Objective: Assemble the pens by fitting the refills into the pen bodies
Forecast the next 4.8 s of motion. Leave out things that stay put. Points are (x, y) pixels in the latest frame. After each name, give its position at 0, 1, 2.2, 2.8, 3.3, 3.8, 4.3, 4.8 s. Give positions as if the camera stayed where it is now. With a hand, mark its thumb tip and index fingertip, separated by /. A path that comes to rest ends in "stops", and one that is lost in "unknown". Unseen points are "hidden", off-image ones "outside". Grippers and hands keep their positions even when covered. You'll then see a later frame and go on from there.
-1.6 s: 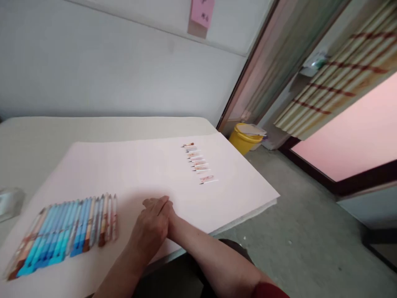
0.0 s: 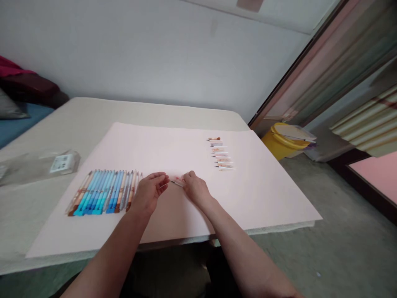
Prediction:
pale pink pen grip with tip: (171, 179) (168, 178) (153, 176) (154, 174) (166, 176) (163, 176) (146, 171) (144, 171)
thin white pen refill: (177, 185) (179, 184) (172, 182) (173, 182) (178, 181) (175, 181) (159, 173) (157, 174)
left hand: (166, 176)/(165, 174) (167, 180)/(165, 177) (156, 175)/(152, 175) (156, 170)/(151, 167) (173, 177)/(172, 176) (169, 177)/(167, 176) (153, 170)/(151, 170) (152, 170)/(149, 171)
right hand: (187, 184)/(185, 181) (186, 182)/(185, 181) (181, 189)/(181, 192) (183, 189)/(181, 193) (182, 186)/(180, 190) (181, 183)/(182, 186) (188, 181)/(187, 180) (184, 183)/(185, 181)

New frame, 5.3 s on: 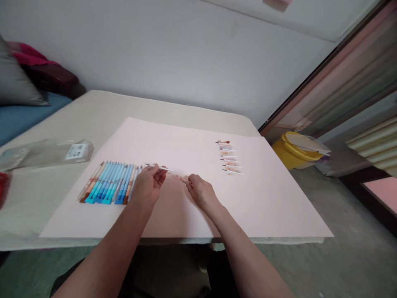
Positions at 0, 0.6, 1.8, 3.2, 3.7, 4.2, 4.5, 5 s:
pale pink pen grip with tip: (153, 166) (154, 167) (163, 166) (164, 167) (161, 167) (166, 169) stops
thin white pen refill: (163, 170) (164, 171) (172, 171) hidden hidden hidden hidden hidden
left hand: (160, 165)/(157, 166) (162, 165)/(159, 167) (169, 166)/(167, 166) (170, 167)/(169, 167) (170, 166)/(167, 167) (169, 169)/(164, 161) stops
right hand: (189, 184)/(189, 183) (191, 183)/(191, 182) (191, 178)/(187, 180) (186, 183)/(185, 183) (185, 182)/(184, 190) stops

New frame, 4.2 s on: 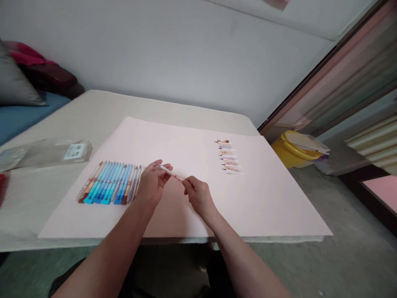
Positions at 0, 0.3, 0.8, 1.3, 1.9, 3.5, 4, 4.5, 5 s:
pink patterned pen barrel: (178, 178) (178, 178) (178, 179) (177, 180) (179, 180) hidden hidden (152, 189) (152, 189)
pale pink pen grip with tip: (165, 169) (165, 170) (165, 170) (164, 170) (165, 169) hidden hidden (151, 175) (151, 175)
left hand: (168, 169)/(163, 161) (168, 169)/(163, 161) (168, 170)/(162, 161) (166, 170)/(159, 162) (169, 169)/(159, 158) (197, 199)/(205, 201) unknown

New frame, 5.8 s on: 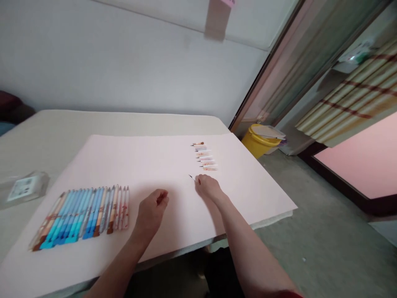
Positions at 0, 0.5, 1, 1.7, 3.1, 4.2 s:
cream pen grip with tip: hidden hidden (164, 195) (153, 190) (146, 188) (151, 190)
thin white pen refill: (194, 179) (180, 182) (174, 183) (174, 189) (160, 195) (162, 195)
left hand: (169, 198)/(169, 195) (171, 203)/(170, 199) (167, 196)/(166, 194) (151, 189)/(149, 188) (152, 187)/(150, 186) (160, 190)/(157, 191)
right hand: (199, 181)/(199, 182) (185, 186)/(184, 185) (168, 196)/(167, 199) (181, 192)/(180, 193) (168, 198)/(165, 200) (171, 197)/(170, 198)

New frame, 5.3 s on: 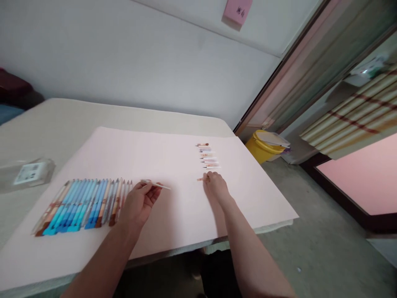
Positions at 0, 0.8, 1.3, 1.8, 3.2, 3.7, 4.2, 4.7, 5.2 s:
peach patterned pen barrel: (202, 179) (173, 185) (168, 187) (170, 187) (160, 192) stops
left hand: (153, 184)/(149, 184) (148, 182)/(143, 183) (152, 182)/(149, 183) (156, 181)/(154, 182) (154, 178)/(153, 177) (153, 178)/(151, 177) (152, 179)/(149, 173) (153, 179)/(147, 174) (152, 178)/(146, 176)
right hand: (208, 178)/(207, 179) (182, 187)/(178, 186) (178, 191)/(173, 189) (180, 189)/(177, 192) (168, 193)/(166, 201) stops

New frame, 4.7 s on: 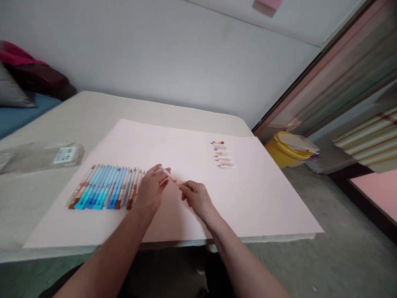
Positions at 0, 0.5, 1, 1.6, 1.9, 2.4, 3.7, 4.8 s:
peach patterned pen barrel: (177, 183) (175, 184) (176, 184) (179, 185) (176, 183) (176, 185) (175, 185) (156, 194)
cream pen grip with tip: (166, 172) (164, 173) (164, 173) (167, 172) (166, 172) (165, 172) (165, 174) (153, 178)
left hand: (168, 171)/(163, 165) (167, 170)/(162, 167) (170, 172)/(163, 168) (169, 172)/(162, 162) (168, 170)/(162, 165) (168, 171)/(161, 165) (163, 169)/(157, 166) (202, 207)/(202, 208)
right hand: (181, 186)/(180, 194) (181, 187)/(179, 195) (181, 187)/(180, 195) (183, 186)/(180, 191) (181, 186)/(179, 192) (180, 188)/(178, 192) (179, 189)/(175, 179) (156, 199)/(155, 193)

